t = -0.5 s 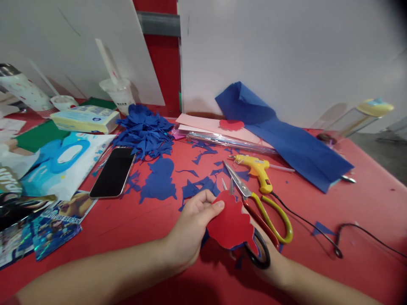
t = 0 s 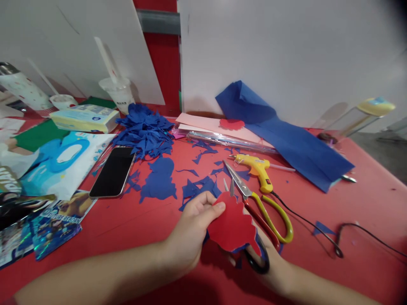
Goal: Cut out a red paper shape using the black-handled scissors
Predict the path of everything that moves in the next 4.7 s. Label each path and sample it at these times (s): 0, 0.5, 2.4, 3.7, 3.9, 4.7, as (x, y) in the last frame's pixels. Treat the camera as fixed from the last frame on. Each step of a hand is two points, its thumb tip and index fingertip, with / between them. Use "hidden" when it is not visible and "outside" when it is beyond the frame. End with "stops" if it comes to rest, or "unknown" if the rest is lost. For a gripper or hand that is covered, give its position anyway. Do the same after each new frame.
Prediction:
black-handled scissors: hidden (253, 253) hidden (219, 223) stops
smaller red paper shape: (230, 225) (231, 226) (222, 206) (221, 203) stops
blue paper cutout shape: (238, 249) (240, 252) (227, 229) (209, 191) (195, 190) (145, 192)
left hand: (227, 203)/(214, 212) (226, 205)/(215, 214) (223, 188)/(211, 196) (222, 188)/(207, 196) (203, 171)/(189, 176) (156, 186)/(154, 176)

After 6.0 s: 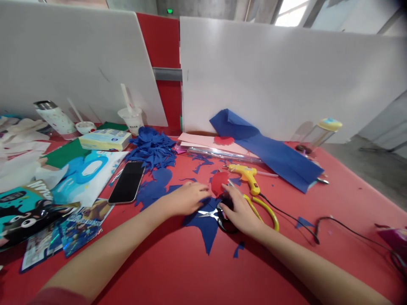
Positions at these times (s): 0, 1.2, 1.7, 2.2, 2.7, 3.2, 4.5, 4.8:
smaller red paper shape: (219, 182) (195, 175) (191, 172) stops
larger red paper shape: (223, 140) (223, 140) (223, 140) (223, 140) (223, 140) (223, 140) (209, 179) (209, 179)
jagged blue paper piece: (205, 225) (205, 225) (205, 225) (205, 225) (205, 225) (205, 225) (198, 207) (188, 198)
yellow hot glue gun: (247, 175) (247, 175) (247, 175) (252, 169) (275, 170) (275, 172) (277, 175) (277, 175)
left hand: (203, 203)/(211, 198) (201, 211)/(207, 207) (203, 203)/(204, 192) (203, 198)/(204, 191) (203, 197)/(205, 190) (203, 197)/(205, 188) (197, 193)/(200, 183) (187, 180)/(191, 172)
right hand: (223, 203)/(220, 186) (204, 182)/(201, 171) (234, 157)/(237, 155) (255, 182)/(252, 181) (278, 182)/(279, 175) (273, 182)/(278, 183) (220, 198)/(211, 176) (220, 217)/(212, 192)

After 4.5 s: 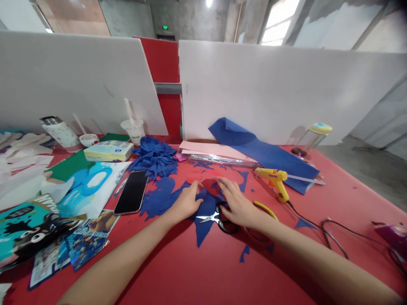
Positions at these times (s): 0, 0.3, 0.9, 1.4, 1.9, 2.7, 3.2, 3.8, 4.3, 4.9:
larger red paper shape: (212, 186) (213, 186) (205, 208) (202, 221) (202, 205) (216, 215) (217, 211) (223, 218) (220, 222) (222, 213)
jagged blue paper piece: (203, 213) (193, 205) (199, 184) (187, 208) (183, 208) (206, 229) (204, 224) (202, 219) (201, 223) (208, 227)
left hand: (201, 200)/(204, 189) (191, 187)/(195, 179) (195, 183)/(199, 183) (204, 195)/(206, 199) (204, 192)/(206, 192) (213, 202)/(214, 199) (216, 203)/(218, 199) (213, 204)/(214, 207) (216, 199)/(216, 204) (214, 211)/(216, 210)
right hand: (223, 204)/(214, 182) (225, 222)/(216, 198) (226, 228)/(215, 226) (227, 235)/(215, 236) (231, 232)/(215, 230) (228, 206)/(229, 202) (228, 209)/(230, 215) (234, 209)/(236, 215) (230, 214)/(234, 222) (233, 204)/(235, 210)

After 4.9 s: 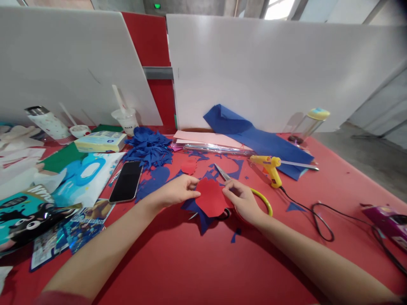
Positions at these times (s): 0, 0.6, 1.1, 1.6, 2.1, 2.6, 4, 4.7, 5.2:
larger red paper shape: (211, 197) (225, 195) (221, 205) (222, 197) (222, 212) (219, 221) (221, 197) (211, 203) (212, 205)
jagged blue paper piece: (200, 212) (200, 193) (201, 203) (204, 190) (211, 199) (208, 204) (213, 212) (210, 219) (214, 219)
left hand: (205, 197)/(207, 196) (205, 190)/(207, 186) (213, 192)/(216, 190) (211, 187)/(213, 183) (216, 195)/(216, 194) (225, 204)/(223, 207) (205, 193)/(216, 193) (199, 192)/(214, 193) (209, 206)/(213, 200)
right hand: (224, 189)/(226, 195) (236, 185)/(239, 185) (235, 191)/(234, 197) (243, 190)/(235, 189) (237, 193)/(228, 198) (225, 197)/(216, 197) (241, 200)/(236, 207) (232, 206)/(224, 214) (232, 195)/(225, 188)

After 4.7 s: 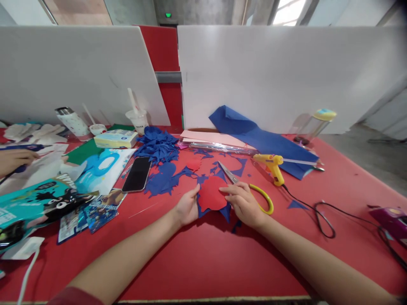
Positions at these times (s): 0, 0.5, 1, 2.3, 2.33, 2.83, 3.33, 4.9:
jagged blue paper piece: (212, 208) (215, 208) (216, 210) (214, 211) (214, 211) (216, 211) (216, 205) (181, 151)
left hand: (203, 184)/(216, 185) (211, 195)/(215, 191) (213, 195)/(215, 189) (209, 192)/(214, 192) (210, 192)/(214, 192) (211, 192)/(216, 189) (210, 187)/(215, 185) (172, 158)/(173, 146)
right hand: (232, 197)/(224, 203) (232, 187)/(226, 181) (222, 189)/(224, 185) (225, 188)/(229, 194) (225, 188)/(229, 194) (226, 189)/(231, 195) (228, 183)/(233, 191) (197, 166)/(195, 163)

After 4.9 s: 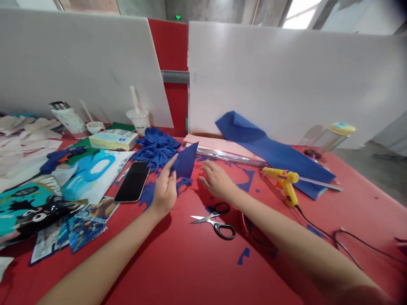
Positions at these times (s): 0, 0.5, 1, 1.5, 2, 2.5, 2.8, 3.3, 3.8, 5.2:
black-handled scissors: (215, 221) (215, 221) (215, 221) (215, 221) (212, 217) (217, 220) (223, 219) (234, 195) (228, 200) (224, 208)
smaller red paper shape: hidden (201, 147) (201, 196) (203, 193) (198, 193) (196, 191) (197, 189) (213, 202) (214, 209) (212, 208)
jagged blue paper piece: (185, 162) (198, 188) (202, 186) (204, 186) (200, 202) (199, 200) (199, 200) (212, 210) (215, 218) (208, 214)
left hand: (174, 169)/(177, 155) (190, 183)/(189, 177) (193, 186)/(199, 185) (201, 192)/(201, 186) (196, 192)/(196, 189) (196, 189)/(197, 182) (195, 189)/(197, 182) (212, 201)/(214, 195) (216, 204)/(222, 206) (205, 194)/(216, 200)
right hand: (201, 177)/(199, 174) (209, 161)/(203, 152) (223, 220)/(209, 210) (223, 220)/(213, 212) (228, 219)/(218, 216) (231, 221)/(225, 225) (240, 216)/(232, 220) (228, 200)/(239, 195) (223, 208)/(234, 201) (230, 213)/(230, 210)

